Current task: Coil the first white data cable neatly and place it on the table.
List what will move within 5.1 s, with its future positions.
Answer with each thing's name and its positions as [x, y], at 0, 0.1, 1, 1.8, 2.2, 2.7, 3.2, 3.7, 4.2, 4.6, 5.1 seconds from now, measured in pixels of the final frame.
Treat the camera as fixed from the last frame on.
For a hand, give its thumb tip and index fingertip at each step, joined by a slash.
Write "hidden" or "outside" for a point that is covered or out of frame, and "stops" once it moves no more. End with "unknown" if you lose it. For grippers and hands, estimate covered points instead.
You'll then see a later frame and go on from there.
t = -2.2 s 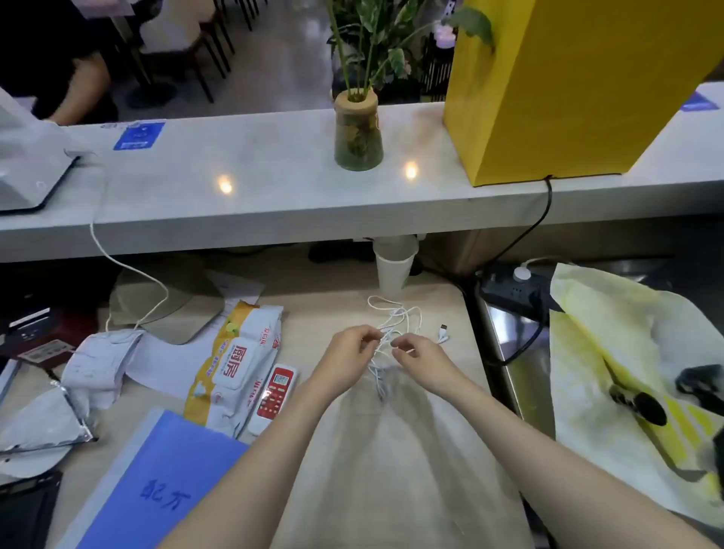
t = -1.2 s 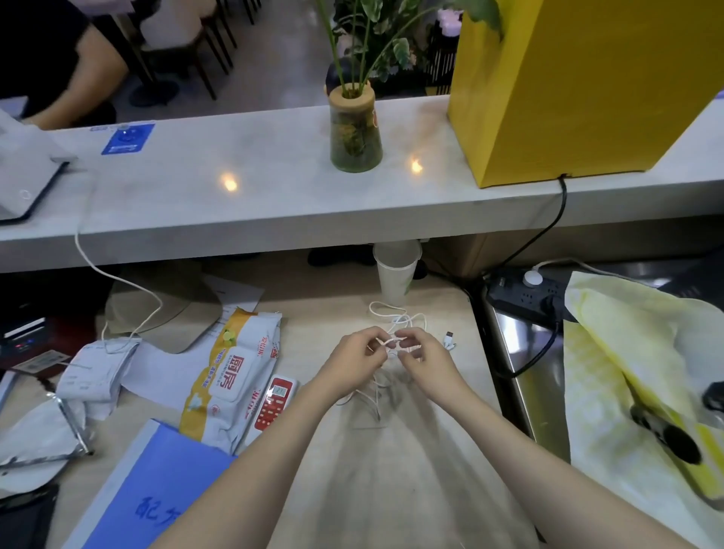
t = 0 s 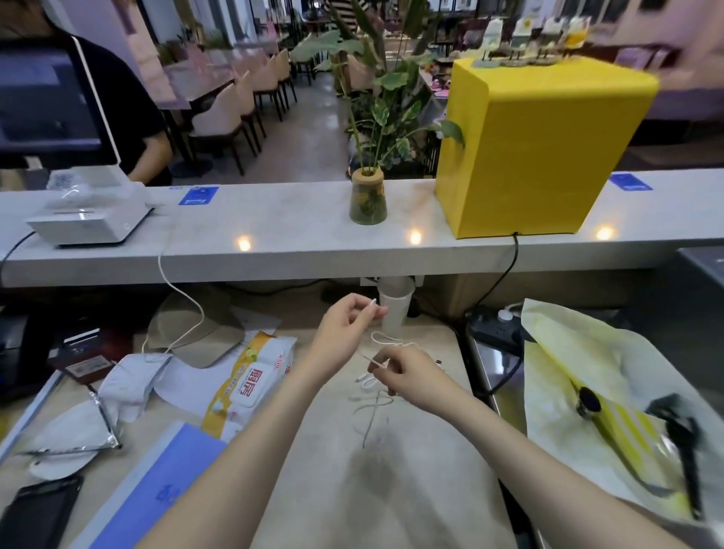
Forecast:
white data cable: [372, 362] [371, 364] [383, 355] [361, 314] [351, 322] [355, 334] [370, 364] [383, 372] [362, 362] [357, 363] [361, 386]
left hand: [373, 304]/[378, 310] [371, 317]/[375, 323] [372, 322]/[388, 334] [334, 272]/[351, 278] [360, 290]/[376, 295] [355, 303]/[369, 305] [370, 341]/[375, 353] [381, 349]/[387, 367] [366, 326]/[380, 338] [356, 329]/[372, 341] [374, 348]/[388, 367]
right hand: [375, 368]/[373, 373] [377, 372]/[375, 373] [379, 363]/[376, 360] [420, 428]/[411, 425] [401, 397]/[403, 371] [377, 388]/[372, 383] [374, 362]/[377, 368] [383, 360]/[388, 352] [383, 388]/[377, 395] [372, 405]/[368, 415] [377, 367]/[378, 376]

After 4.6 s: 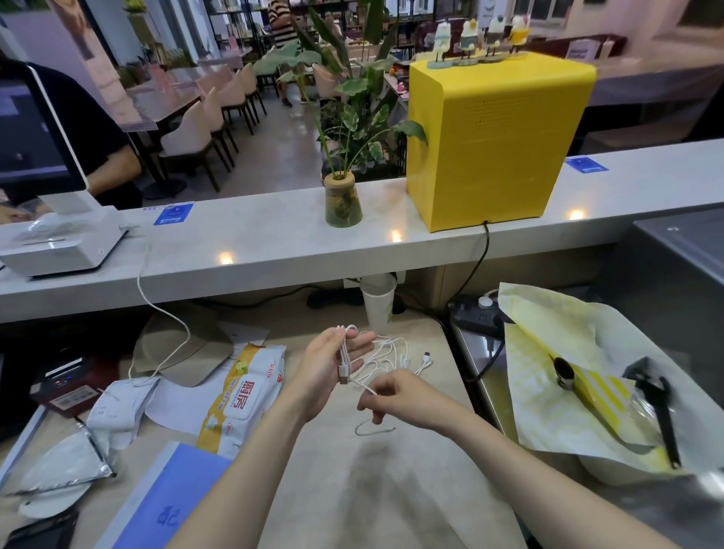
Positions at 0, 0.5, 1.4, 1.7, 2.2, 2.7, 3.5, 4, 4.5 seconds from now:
white data cable: [345, 360] [351, 382] [353, 385] [352, 381] [339, 389] [354, 400] [360, 390] [366, 391] [370, 387]
left hand: [341, 328]/[358, 338] [360, 343]/[375, 361] [358, 355]/[368, 360] [355, 350]/[364, 359] [342, 360]/[350, 369] [359, 368]/[370, 393] [353, 364]/[353, 391] [360, 368]/[359, 391] [353, 371]/[369, 398]
right hand: [363, 398]/[361, 409] [364, 361]/[367, 370] [371, 372]/[365, 376] [372, 399]/[363, 399] [358, 405]/[357, 425] [365, 385]/[372, 393] [359, 385]/[363, 379] [366, 388]/[375, 389] [380, 382]/[383, 381]

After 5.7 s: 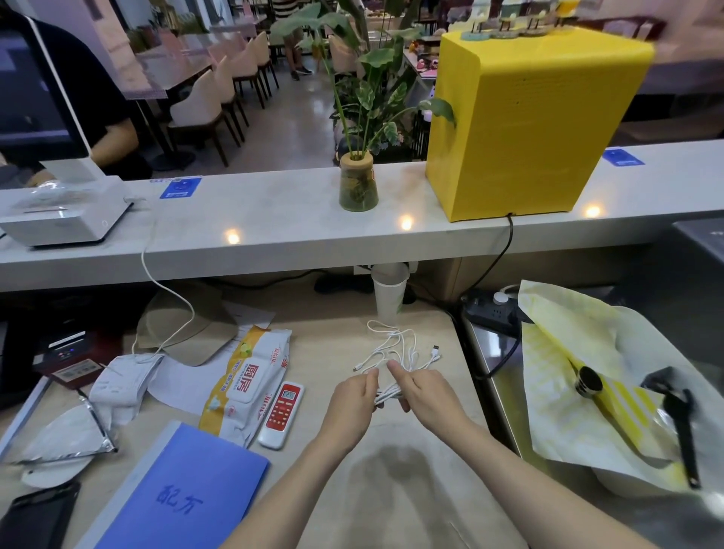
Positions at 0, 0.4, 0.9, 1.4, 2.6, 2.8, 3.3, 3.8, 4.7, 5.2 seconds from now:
white data cable: [387, 393] [387, 393] [392, 428] [413, 465] [423, 488] [427, 491] [415, 472] [418, 472] [394, 470] [406, 488]
thin twist tie: hidden hidden hidden hidden [447, 525] [442, 494] [419, 490] [408, 483] [395, 472] [402, 471]
left hand: [372, 368]/[379, 402] [372, 369]/[366, 385] [374, 405]/[368, 426] [390, 443]/[391, 472] [402, 462]/[401, 490] [410, 465]/[415, 488] [402, 449]/[408, 468] [403, 448]/[405, 464] [390, 452]/[381, 469] [399, 459]/[387, 482]
right hand: [390, 361]/[408, 411] [388, 364]/[403, 410] [393, 396]/[404, 433] [442, 482]/[453, 503] [461, 523]/[460, 524] [447, 505]/[448, 504] [419, 503]/[421, 490] [411, 492]/[407, 493] [400, 469]/[407, 481] [406, 474]/[407, 482]

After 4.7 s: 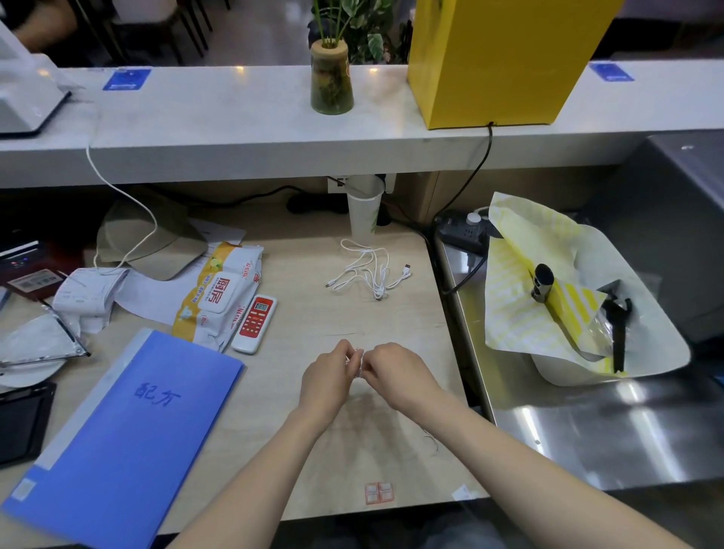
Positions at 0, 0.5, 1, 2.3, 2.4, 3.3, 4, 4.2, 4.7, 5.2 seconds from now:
white data cable: [360, 364] [370, 378] [371, 388] [362, 375] [363, 376] [358, 369] [356, 364] [359, 361] [358, 367] [361, 359]
left hand: [356, 350]/[348, 364] [364, 355]/[353, 374] [368, 359]/[356, 385] [375, 376]/[373, 373] [376, 378]/[374, 373] [368, 370]/[372, 370] [366, 372]/[363, 369] stops
right hand: [365, 362]/[371, 372] [370, 367]/[371, 373] [368, 378]/[374, 381] [373, 367]/[373, 366] [372, 369]/[372, 364] [375, 366]/[369, 363] [374, 368]/[375, 384] [371, 375]/[371, 381] [379, 374]/[383, 374] [377, 370]/[379, 385]

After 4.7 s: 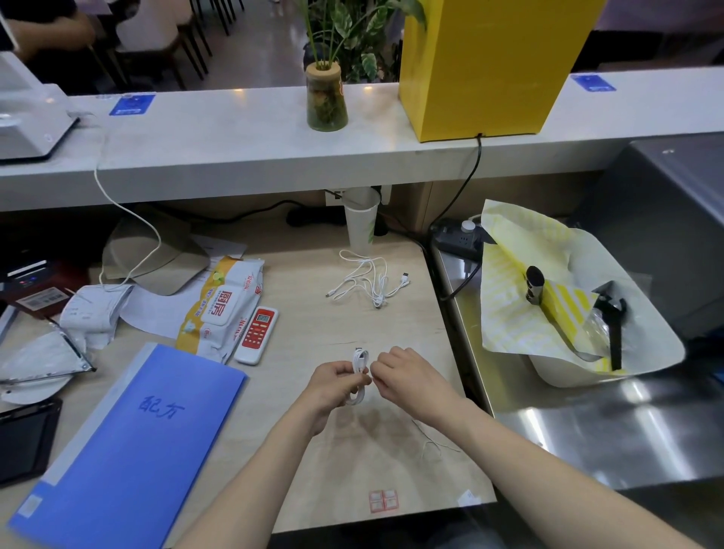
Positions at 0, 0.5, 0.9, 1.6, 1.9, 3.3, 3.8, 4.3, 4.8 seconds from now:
white data cable: [359, 374] [361, 366] [361, 367] [358, 376] [359, 367] [339, 406] [290, 443] [277, 448] [281, 433]
thin twist tie: [368, 374] [373, 376] [370, 377] [369, 374] [369, 369] [346, 404] [295, 440] [285, 444] hidden
left hand: [370, 381]/[370, 378] [370, 377]/[366, 375] [369, 377]/[367, 373] [372, 382]/[367, 382] [369, 375]/[367, 371] [342, 408]/[342, 413] [283, 451]/[285, 444] [259, 451]/[267, 443] [273, 389]/[285, 382]
right hand: [379, 380]/[383, 380] [377, 375]/[379, 390] [373, 382]/[372, 385] [380, 374]/[381, 375] [377, 362]/[378, 387] [353, 400]/[362, 406] [303, 433]/[311, 437] [293, 436]/[304, 437] [319, 396]/[328, 402]

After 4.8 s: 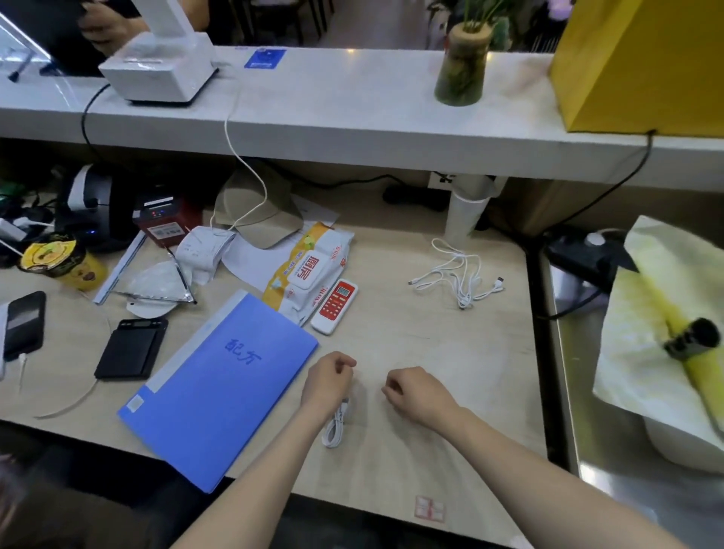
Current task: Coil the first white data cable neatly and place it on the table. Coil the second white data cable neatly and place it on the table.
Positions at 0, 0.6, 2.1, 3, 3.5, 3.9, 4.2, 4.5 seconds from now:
white data cable: [458, 272] [458, 272] [479, 245] [477, 240] [456, 250] [469, 217] [490, 188] [512, 152]
left hand: [343, 365]/[355, 361] [411, 295]/[424, 296] [456, 259]/[468, 260] [476, 216]/[477, 235] [459, 192]/[452, 205] [443, 178]/[440, 188] [444, 165]/[440, 176] [438, 144]/[441, 157]
right hand: [387, 386]/[394, 393] [468, 308]/[465, 312] [504, 262]/[506, 264] [494, 270]/[485, 231] [468, 268]/[464, 276] [484, 218]/[479, 218] [511, 149]/[505, 150] [540, 76]/[526, 78]

